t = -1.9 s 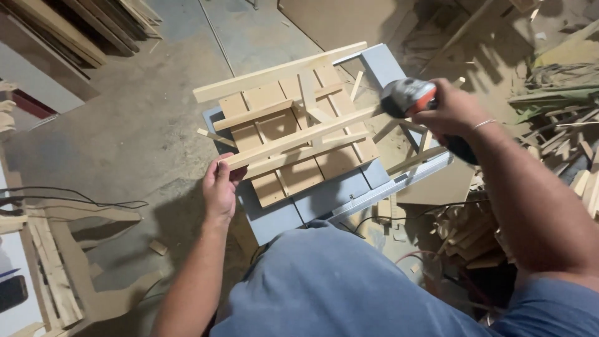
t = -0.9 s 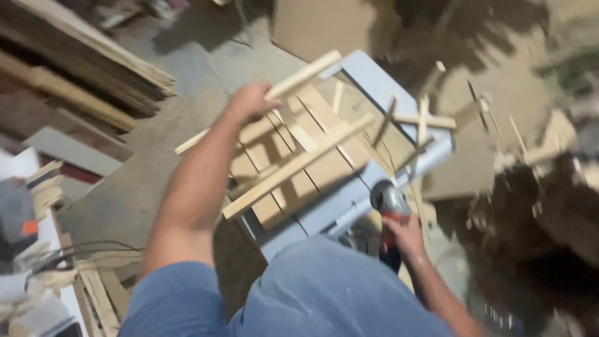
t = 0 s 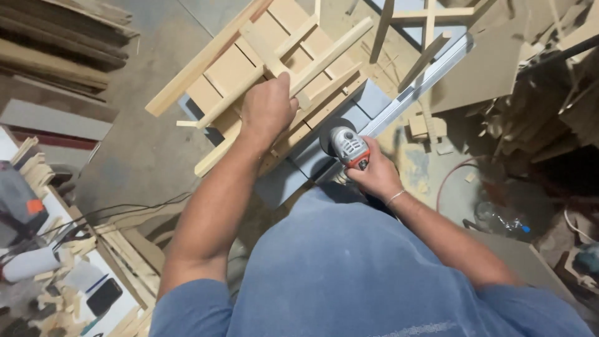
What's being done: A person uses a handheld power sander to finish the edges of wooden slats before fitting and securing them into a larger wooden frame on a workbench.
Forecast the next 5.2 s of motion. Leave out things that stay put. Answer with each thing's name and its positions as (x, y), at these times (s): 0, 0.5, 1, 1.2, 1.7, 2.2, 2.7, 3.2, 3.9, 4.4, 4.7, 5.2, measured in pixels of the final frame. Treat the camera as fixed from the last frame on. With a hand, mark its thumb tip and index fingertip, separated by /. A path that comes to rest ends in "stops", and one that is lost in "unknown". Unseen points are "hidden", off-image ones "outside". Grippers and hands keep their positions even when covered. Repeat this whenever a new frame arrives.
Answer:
orange and black angle grinder sander: (356, 157) (354, 149) (339, 143) (340, 142) (337, 144) (336, 142) (339, 140) (335, 139) (341, 136) (330, 126) (331, 126) (326, 136)
wooden cross-braced stand with four long slats: (271, 67) (285, 65) (287, 69) (287, 69) (291, 67) stops
left hand: (294, 102)/(283, 93) (308, 102)/(292, 80) (305, 104)/(288, 75) (302, 105)/(287, 77) stops
right hand: (344, 172)/(359, 140) (345, 162)/(353, 129) (334, 155)/(342, 123) (332, 152)/(344, 120) (333, 156)/(341, 123) (329, 155)/(340, 123) (331, 153)/(341, 119) (331, 152)/(340, 117) (335, 149)/(347, 117) (326, 141)/(335, 110) (324, 140)/(334, 106) (321, 150)/(328, 118)

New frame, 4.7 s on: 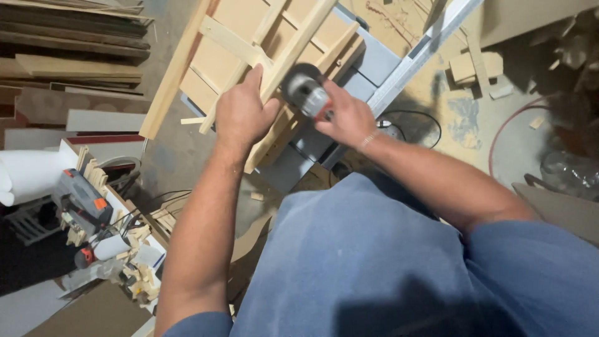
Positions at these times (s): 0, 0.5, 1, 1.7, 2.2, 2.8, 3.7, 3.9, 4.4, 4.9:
orange and black angle grinder sander: (321, 109) (317, 121) (328, 131) (334, 118) (324, 133) (332, 125) (317, 108) (330, 118) (334, 125) (344, 110)
right hand: (316, 126)/(322, 85) (314, 138)/(317, 100) (325, 148)/(330, 106) (325, 134)/(341, 96) (322, 148)/(324, 108) (331, 140)/(333, 98) (315, 125)/(321, 93) (326, 135)/(330, 97) (332, 141)/(334, 105) (335, 130)/(349, 90)

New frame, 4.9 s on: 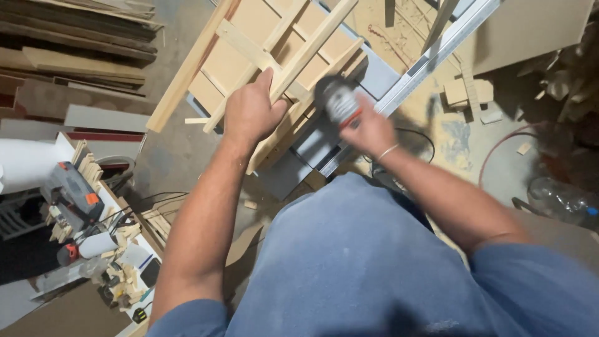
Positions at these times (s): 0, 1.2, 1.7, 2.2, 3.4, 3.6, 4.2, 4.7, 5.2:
orange and black angle grinder sander: (348, 116) (322, 142) (273, 192) (303, 162) (332, 112) (361, 123) (429, 147) (458, 150) (452, 146)
wooden cross-braced stand with four long slats: (268, 62) (263, 71) (262, 84) (261, 81) (274, 64) (277, 62) (271, 69) (250, 67) (243, 69)
left hand: (282, 104)/(270, 73) (287, 99)/(271, 88) (291, 95)/(276, 82) (288, 92)/(275, 79) (282, 100)/(270, 92) (284, 94)/(276, 88) (321, 92)/(301, 102) (258, 79)/(259, 102) (283, 66)/(278, 55)
right hand: (338, 134)/(354, 98) (315, 154)/(336, 122) (278, 207)/(266, 175) (296, 175)/(306, 145) (328, 129)/(338, 93) (352, 140)/(365, 102) (408, 156)/(439, 130) (438, 155)/(467, 147) (438, 151)/(461, 142)

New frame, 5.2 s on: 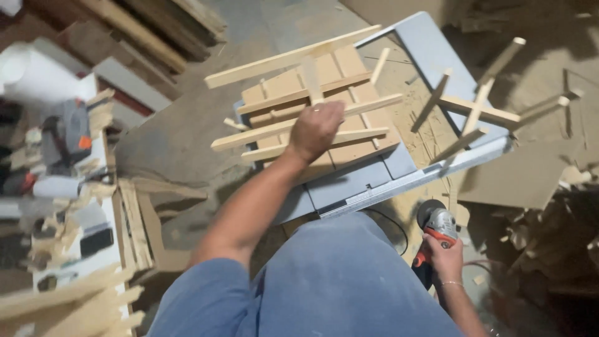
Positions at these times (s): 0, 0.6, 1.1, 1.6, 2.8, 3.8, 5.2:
orange and black angle grinder sander: (436, 238) (445, 236) (455, 232) (465, 247) (473, 254) (449, 250) (319, 193)
wooden cross-braced stand with four long slats: (315, 101) (318, 106) (314, 101) (292, 22) (283, 105) (294, 126) (290, 111)
left hand: (345, 114)/(345, 105) (243, 149)/(235, 136) (334, 128)/(319, 117) (289, 29)/(273, 39) (312, 146)/(317, 145) (331, 182)/(334, 180) (289, 92)/(278, 86)
right hand: (425, 237)/(444, 238) (437, 235)/(451, 237) (465, 223)/(457, 215) (477, 239)/(458, 240) (483, 244)/(467, 246) (456, 241)/(440, 243) (314, 213)/(325, 174)

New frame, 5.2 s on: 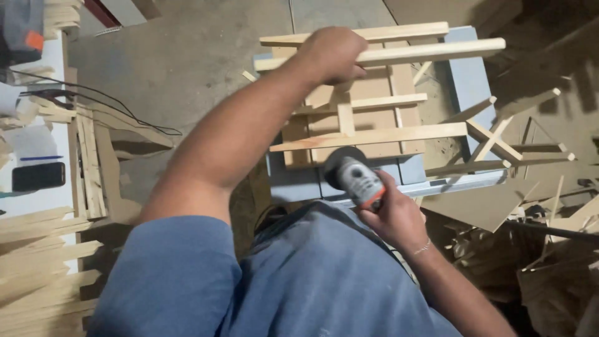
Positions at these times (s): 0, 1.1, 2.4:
orange and black angle grinder sander: (368, 192) (358, 172) (318, 178)
right hand: (360, 211)/(376, 173) (354, 195)/(365, 156) (323, 204)/(322, 155)

